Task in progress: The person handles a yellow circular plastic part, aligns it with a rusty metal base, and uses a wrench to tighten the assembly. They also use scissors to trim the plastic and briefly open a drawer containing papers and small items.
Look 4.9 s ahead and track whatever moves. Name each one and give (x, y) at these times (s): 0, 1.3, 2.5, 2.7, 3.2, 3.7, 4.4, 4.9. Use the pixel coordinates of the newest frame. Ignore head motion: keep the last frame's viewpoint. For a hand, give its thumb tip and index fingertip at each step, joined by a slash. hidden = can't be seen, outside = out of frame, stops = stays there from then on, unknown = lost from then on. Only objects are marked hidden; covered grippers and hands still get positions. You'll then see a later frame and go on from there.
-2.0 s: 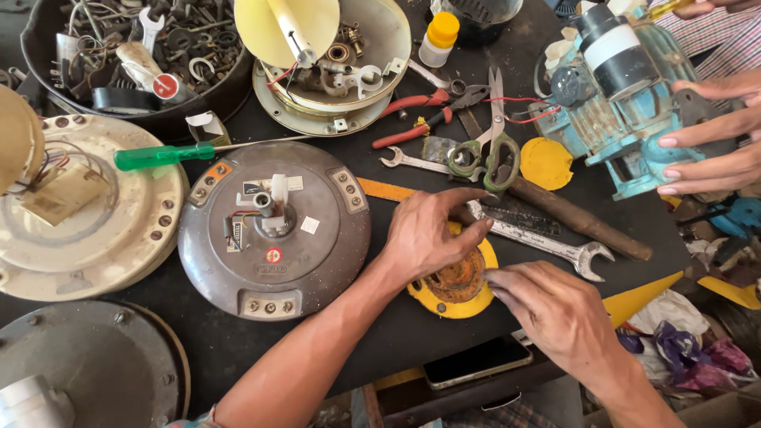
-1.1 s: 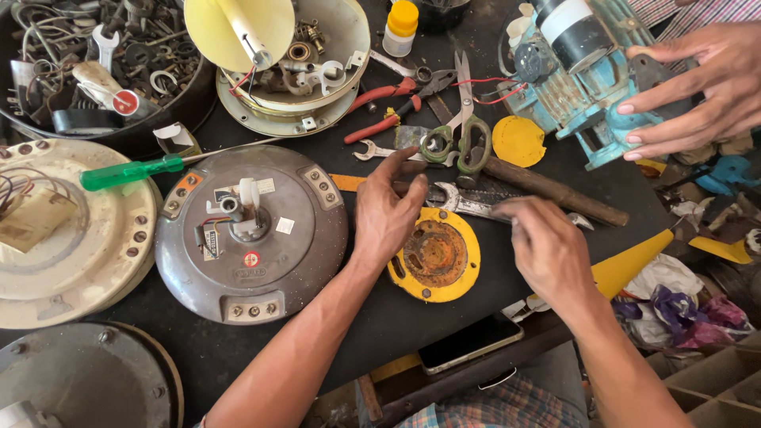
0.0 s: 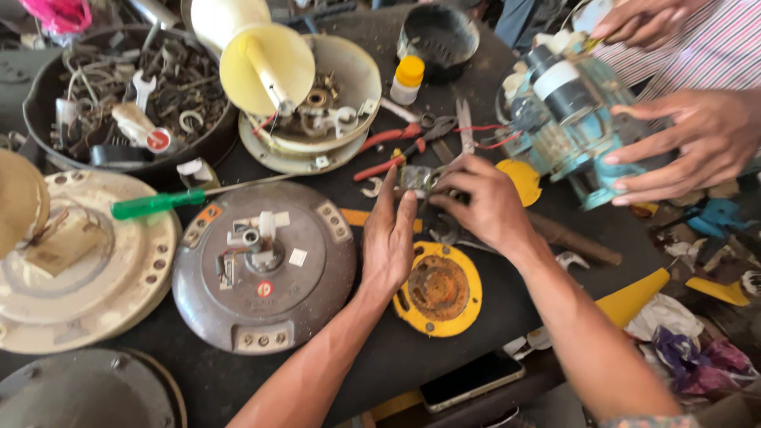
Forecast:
left hand: (409, 193)/(391, 165) (426, 189)/(427, 189) (426, 187)/(427, 187) (426, 187)/(427, 186) (426, 186)/(428, 185) (426, 185)/(427, 184) (429, 184)/(429, 185) (429, 179)/(429, 179)
right hand: (441, 201)/(441, 187) (501, 147)/(506, 132) (607, 218)/(618, 207) (609, 211)/(620, 200) (606, 207)/(615, 199) (618, 195)/(605, 207) (610, 190)/(602, 213) (602, 204)/(623, 204)

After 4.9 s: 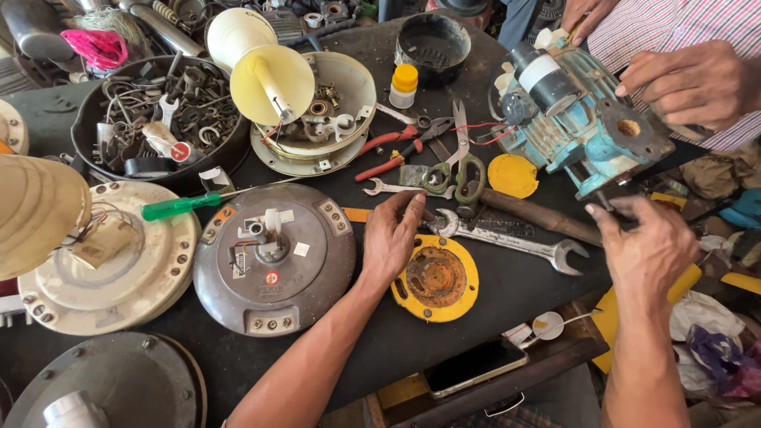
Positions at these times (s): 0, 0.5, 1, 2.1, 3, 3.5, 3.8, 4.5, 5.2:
wooden drawer: (482, 378) (482, 378) (482, 378) (482, 378) (487, 394) outside outside outside outside
left hand: (421, 195)/(424, 195) (420, 198)/(425, 199) (419, 200)/(412, 189) (428, 209)/(422, 201) outside/(444, 407) outside outside outside outside/(467, 391)
right hand: (596, 212)/(617, 212) (463, 215)/(474, 200) (394, 140)/(396, 125) (522, 230)/(501, 203) (567, 426)/(561, 396) outside outside outside (537, 424)/(511, 370)

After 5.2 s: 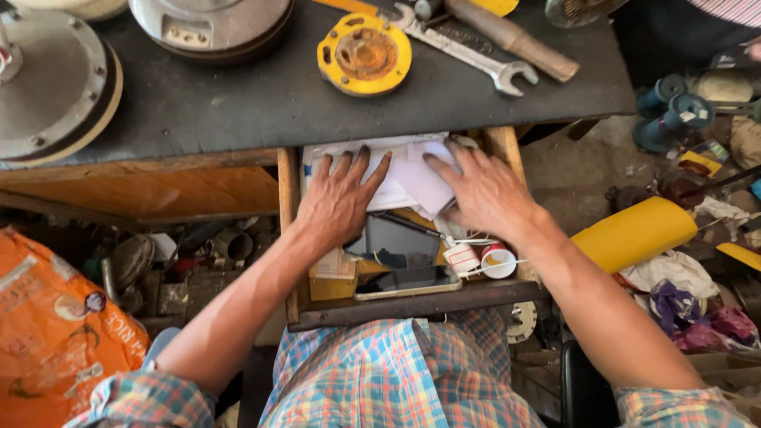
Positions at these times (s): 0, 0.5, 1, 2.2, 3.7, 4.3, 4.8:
stack of white papers: (392, 172) (390, 151) (392, 176) (397, 183) (374, 172) (392, 173) (386, 164)
left hand: (357, 203)/(384, 155) (348, 171)/(367, 144) (363, 213)/(376, 157) (374, 236)/(402, 166) (357, 195)/(393, 140) (364, 183)/(387, 143) (340, 138)/(368, 88)
right hand: (444, 215)/(433, 157) (444, 184)/(441, 143) (454, 200)/(431, 176) (436, 183)/(444, 156) (447, 158)/(434, 139) (421, 209)/(402, 180) (420, 181)/(407, 151)

